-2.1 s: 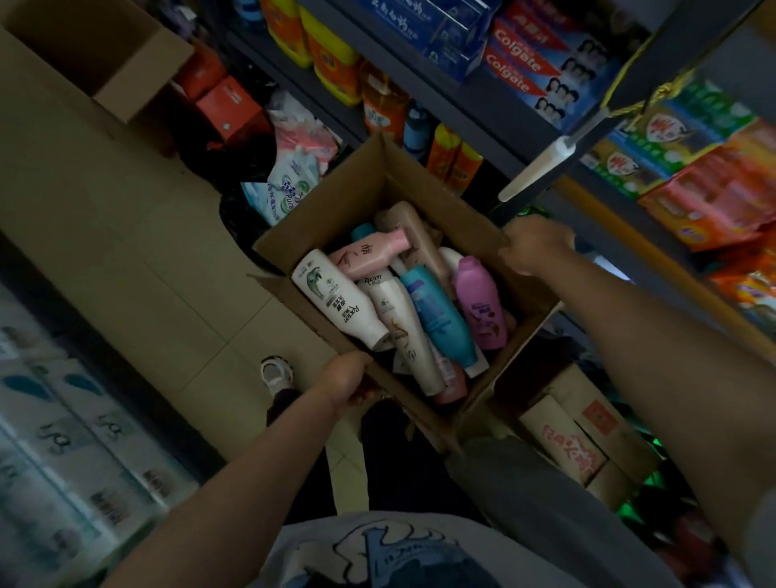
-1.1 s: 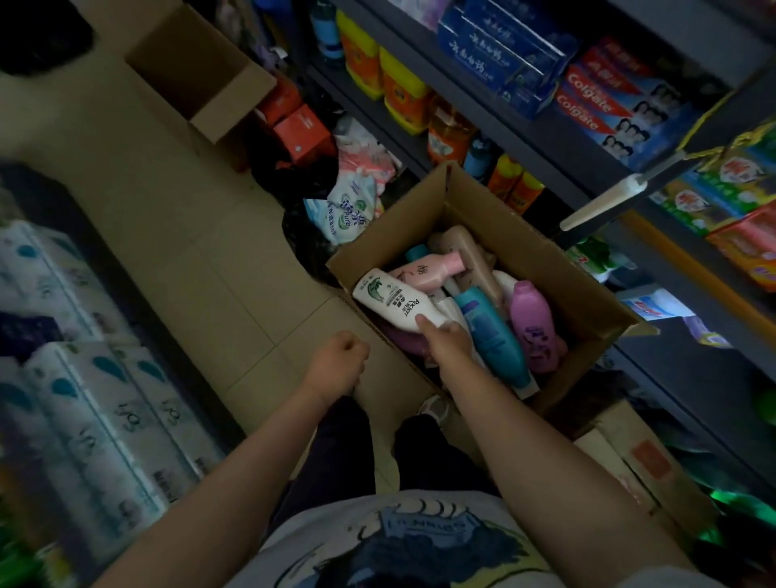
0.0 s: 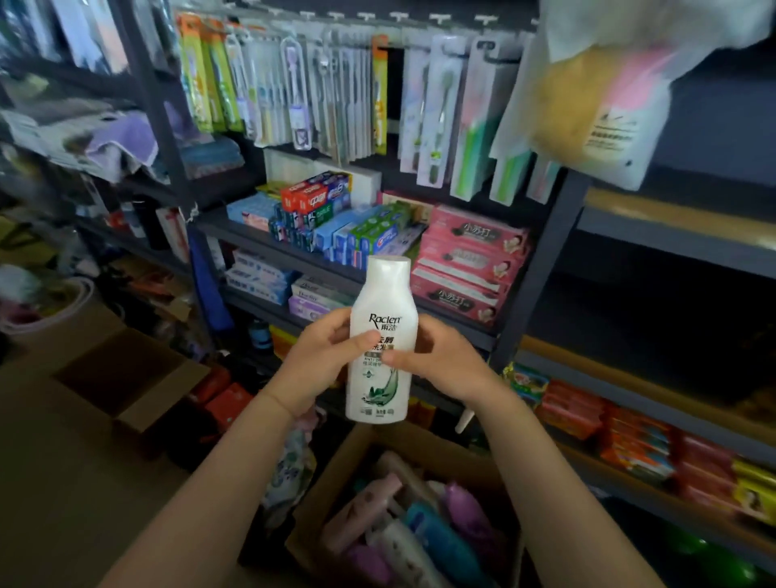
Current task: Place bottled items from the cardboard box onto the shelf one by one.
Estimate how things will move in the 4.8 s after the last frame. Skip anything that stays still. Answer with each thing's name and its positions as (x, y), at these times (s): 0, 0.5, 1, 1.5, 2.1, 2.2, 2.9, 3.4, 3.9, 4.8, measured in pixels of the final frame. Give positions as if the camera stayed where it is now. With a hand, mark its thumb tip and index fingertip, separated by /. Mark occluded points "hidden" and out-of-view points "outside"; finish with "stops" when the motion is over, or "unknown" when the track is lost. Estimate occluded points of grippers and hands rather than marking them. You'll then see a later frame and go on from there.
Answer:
white Racien shampoo bottle: (382, 342) (624, 319) (579, 294) (570, 285) stops
slim cream shampoo bottle: (409, 555) (409, 555) (409, 555) (409, 555) (409, 555) (409, 555) (412, 538) (485, 416) (595, 360) (625, 303)
left hand: (376, 334)/(378, 314) (544, 296)/(538, 271) (558, 317)/(542, 276) (538, 335)/(534, 304) (379, 541)/(378, 551) (379, 562)/(374, 572) (389, 543)/(389, 548) (476, 458)/(459, 432) (629, 374)/(587, 346) (574, 355)/(577, 344)
right hand: (379, 355)/(387, 324) (598, 337)/(625, 305) (562, 307)/(581, 296) (583, 319)/(607, 305) (443, 552)/(450, 561) (438, 582)/(449, 571) (411, 579)/(427, 567) (502, 406)/(494, 411) (580, 400)/(582, 355) (621, 317)/(632, 304)

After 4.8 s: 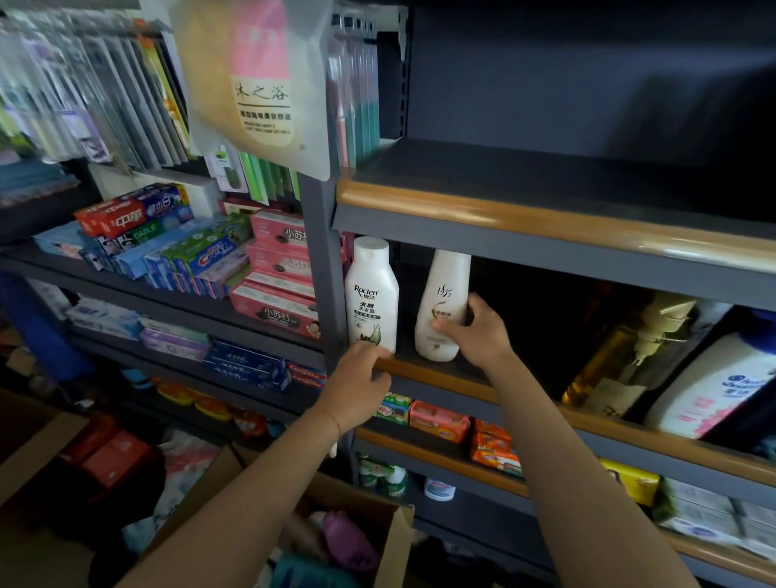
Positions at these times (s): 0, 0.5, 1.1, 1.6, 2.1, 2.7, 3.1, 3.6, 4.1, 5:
teal Rejoice shampoo bottle: (312, 575) (312, 575) (312, 575) (312, 575) (296, 577) outside (273, 516) (329, 409) (461, 334) (499, 142)
left hand: (386, 371)/(394, 356) (379, 378)/(387, 380) (360, 386)/(371, 379) (306, 444)/(317, 450) outside outside/(232, 555) (247, 535)/(257, 492) (312, 396)/(329, 386) (446, 343)/(447, 308) (467, 173)/(460, 131)
right hand: (433, 321)/(450, 303) (434, 314)/(453, 299) (368, 322)/(390, 313) (367, 342)/(375, 328) (296, 587)/(317, 556) outside/(265, 587) (263, 490)/(257, 514) (306, 430)/(318, 398) (444, 363)/(460, 320) (481, 170)/(499, 143)

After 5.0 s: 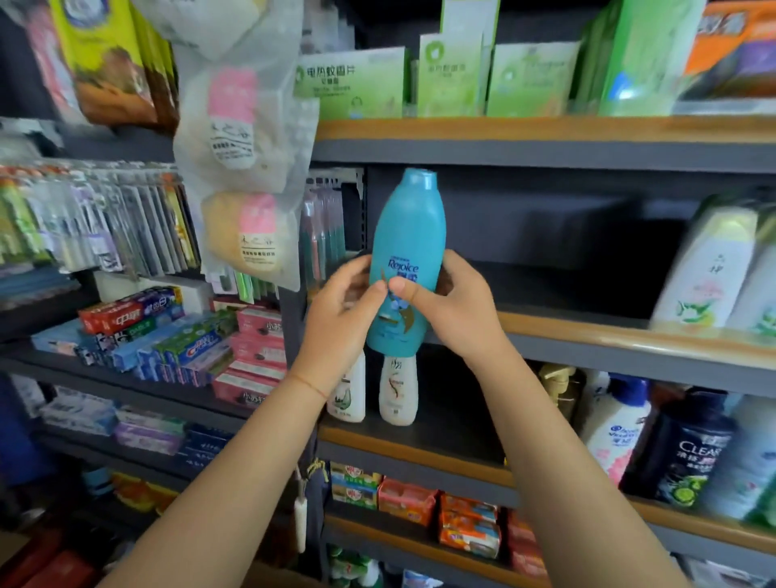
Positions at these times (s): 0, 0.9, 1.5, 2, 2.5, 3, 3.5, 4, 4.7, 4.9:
teal Rejoice shampoo bottle: (405, 264) (428, 383) (455, 394) (455, 392) (461, 393) (498, 400) stops
left hand: (385, 283)/(381, 258) (419, 397)/(416, 372) (452, 394)/(438, 376) (450, 395)/(438, 376) (452, 396)/(444, 377) (488, 406)/(482, 386) (381, 446)/(392, 448) outside outside outside
right hand: (392, 282)/(407, 265) (422, 403)/(438, 372) (449, 420)/(471, 402) (447, 424)/(469, 406) (454, 424)/(475, 410) (495, 431)/(522, 419) (418, 467)/(425, 480) outside outside (256, 564)/(265, 551)

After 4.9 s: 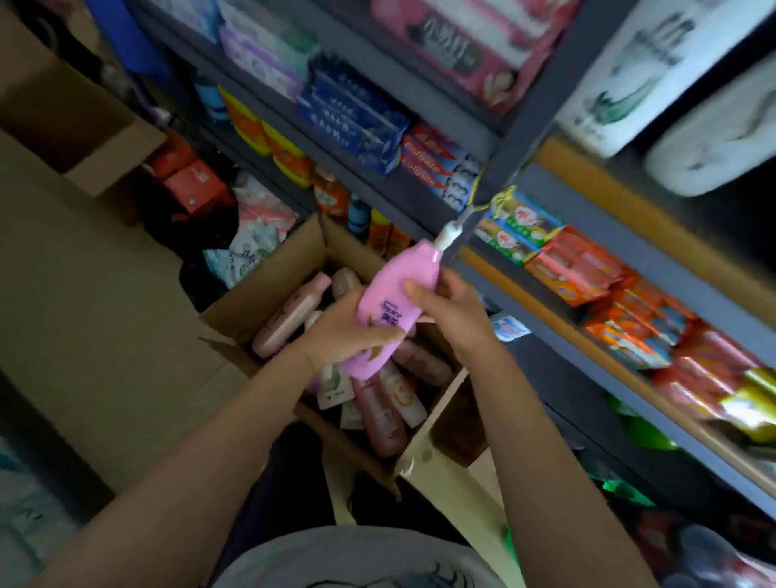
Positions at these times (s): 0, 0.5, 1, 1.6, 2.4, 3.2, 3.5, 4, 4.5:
bright pink Rejoice shampoo bottle: (389, 310) outside outside outside outside stops
white Racien shampoo bottle: (330, 373) (330, 373) (330, 373) (330, 373) (330, 373) (330, 373) (325, 350) (348, 338) (694, 231)
left hand: (395, 334)/(391, 310) outside outside outside (642, 239)/(644, 265) (268, 390)/(265, 403) (259, 397)/(258, 408) (325, 339)/(327, 344) (768, 290)/(736, 195)
right hand: (402, 286)/(410, 273) outside outside outside (675, 318)/(651, 305) (316, 381)/(332, 365) (307, 382)/(332, 371) (345, 376)/(348, 357) (633, 296)/(678, 234)

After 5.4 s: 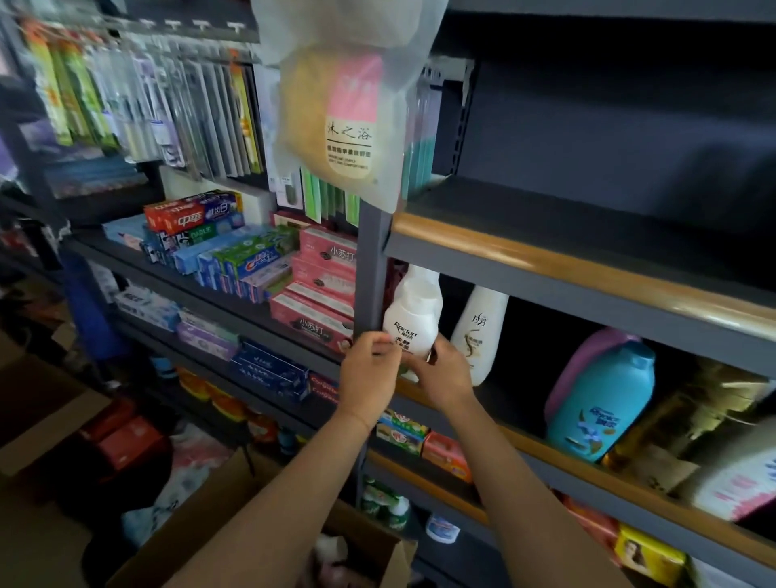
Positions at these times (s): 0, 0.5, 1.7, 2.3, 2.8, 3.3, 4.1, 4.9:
slim rose-pink shampoo bottle: hidden hidden outside outside (276, 520) (421, 415) (472, 338) (476, 332)
left hand: (394, 344)/(394, 336) (415, 350)/(407, 339) outside outside (287, 480)/(281, 489) (459, 398)/(452, 373) (454, 350)/(468, 358) (446, 366)/(455, 362)
right hand: (401, 354)/(413, 340) (409, 345)/(426, 340) outside outside (284, 517)/(277, 499) (395, 466)/(412, 424) (451, 373)/(483, 348) (477, 376)/(500, 362)

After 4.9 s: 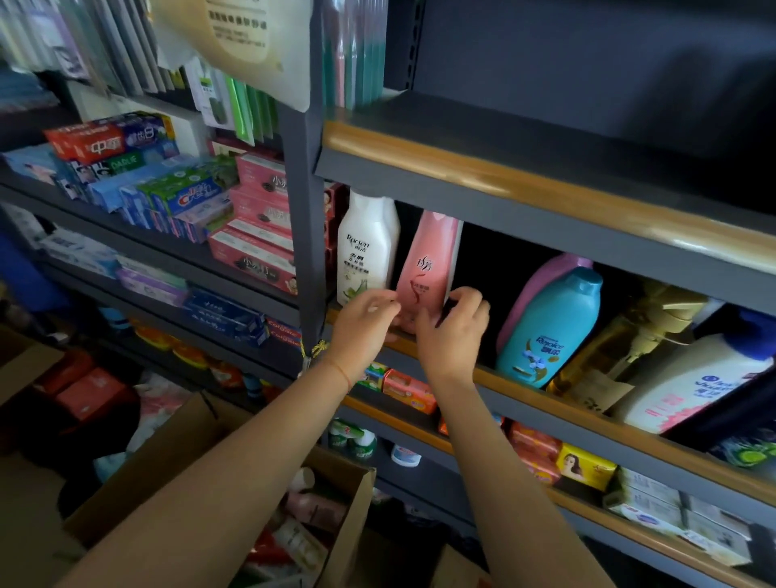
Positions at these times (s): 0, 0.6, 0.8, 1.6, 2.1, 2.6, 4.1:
large beige shampoo bottle: (248, 479) (248, 479) (249, 478) (232, 466) (295, 430) (425, 314) (478, 296)
left hand: (393, 303)/(403, 298) (186, 503)/(185, 517) (177, 523)/(172, 549) (195, 506)/(187, 477) (309, 420)/(308, 409) (434, 327)/(428, 306) (465, 299)/(467, 286)
right hand: (427, 312)/(451, 297) (264, 493)/(268, 500) (255, 509)/(271, 507) (231, 471)/(248, 476) (313, 350)/(319, 382) (418, 356)/(431, 325) (481, 304)/(517, 271)

